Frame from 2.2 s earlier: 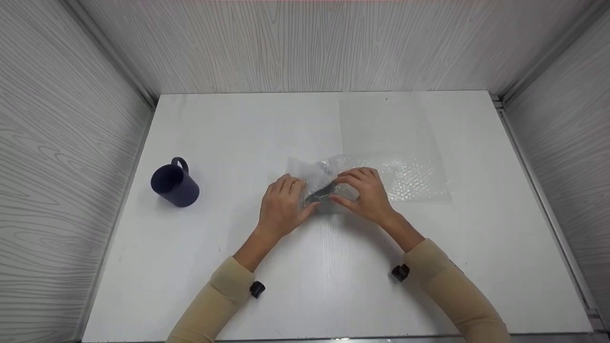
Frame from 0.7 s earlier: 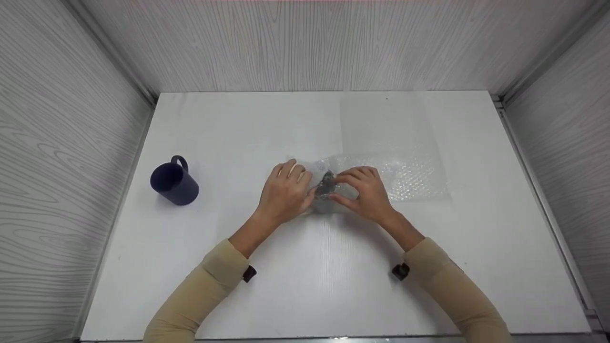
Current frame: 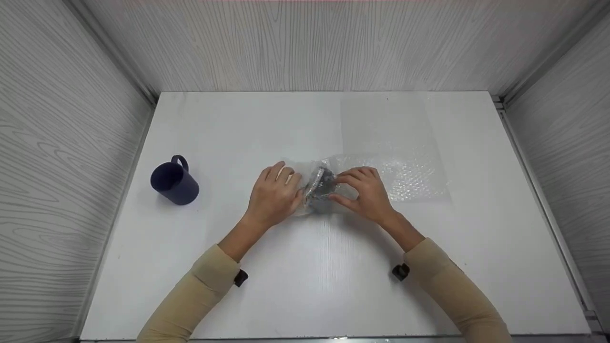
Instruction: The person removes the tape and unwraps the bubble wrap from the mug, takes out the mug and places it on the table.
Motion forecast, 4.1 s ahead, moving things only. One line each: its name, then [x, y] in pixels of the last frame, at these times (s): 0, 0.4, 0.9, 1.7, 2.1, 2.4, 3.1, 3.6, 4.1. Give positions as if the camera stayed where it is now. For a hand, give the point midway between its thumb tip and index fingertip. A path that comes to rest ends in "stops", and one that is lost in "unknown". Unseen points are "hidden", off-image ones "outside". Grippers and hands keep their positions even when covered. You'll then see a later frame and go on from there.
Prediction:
left hand: [294, 177] [284, 176] [269, 176] [257, 177] [256, 180] [255, 182] [254, 184] [250, 180] [258, 172]

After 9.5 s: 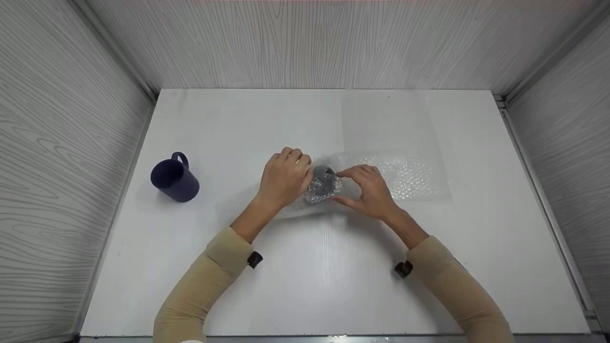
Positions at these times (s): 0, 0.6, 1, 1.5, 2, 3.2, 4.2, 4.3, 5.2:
clear bubble wrap sheet: [311, 192] [311, 195] [310, 196] [310, 200] [310, 205] [310, 212] stops
left hand: [305, 160] [302, 167] [300, 173] [299, 183] [300, 203] [301, 198] [293, 175] [294, 174] [293, 170]

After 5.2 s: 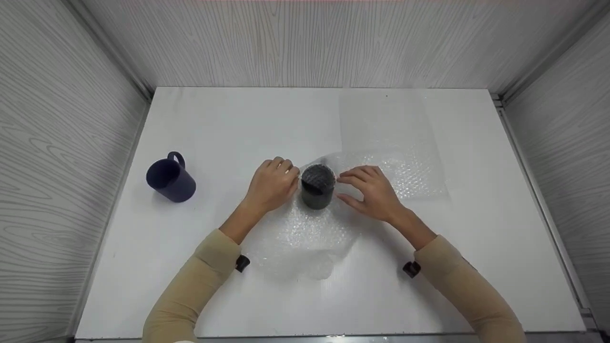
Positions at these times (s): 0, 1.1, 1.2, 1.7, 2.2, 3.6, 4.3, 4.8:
left hand: [291, 169] [289, 164] [289, 163] [288, 161] [286, 157] [280, 132] [278, 136] [275, 141]
right hand: [333, 183] [343, 201] [343, 203] [344, 210] [344, 212] stops

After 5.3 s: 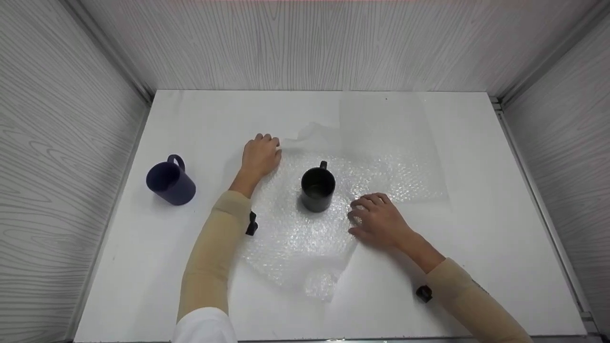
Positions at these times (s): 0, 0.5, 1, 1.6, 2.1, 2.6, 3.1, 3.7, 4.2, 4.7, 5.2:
black mug: [317, 189] [317, 189] [317, 189] [317, 189] [317, 189] [317, 189] [318, 190] [318, 189] [306, 190] [286, 186] [260, 185]
left hand: [275, 144] [277, 141] [292, 155] [309, 174] [315, 180] [323, 183] [324, 179] [321, 180] [310, 180] [289, 176] [262, 172]

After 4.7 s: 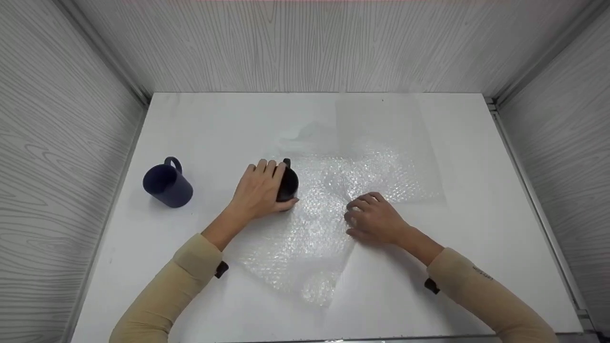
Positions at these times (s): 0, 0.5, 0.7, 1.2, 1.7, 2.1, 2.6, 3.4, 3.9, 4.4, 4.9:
black mug: [283, 188] [257, 186] [244, 185] [219, 181] [213, 181] [211, 183] stops
clear bubble wrap sheet: [304, 213] [304, 213] [304, 213] [304, 213] [304, 213] [304, 213] [304, 213] [303, 212] [302, 211] [301, 209] [294, 202]
left hand: [286, 177] [258, 174] [245, 173] [218, 169] [211, 171] [209, 172] [213, 170] [263, 204] [272, 221] [266, 222] [263, 218]

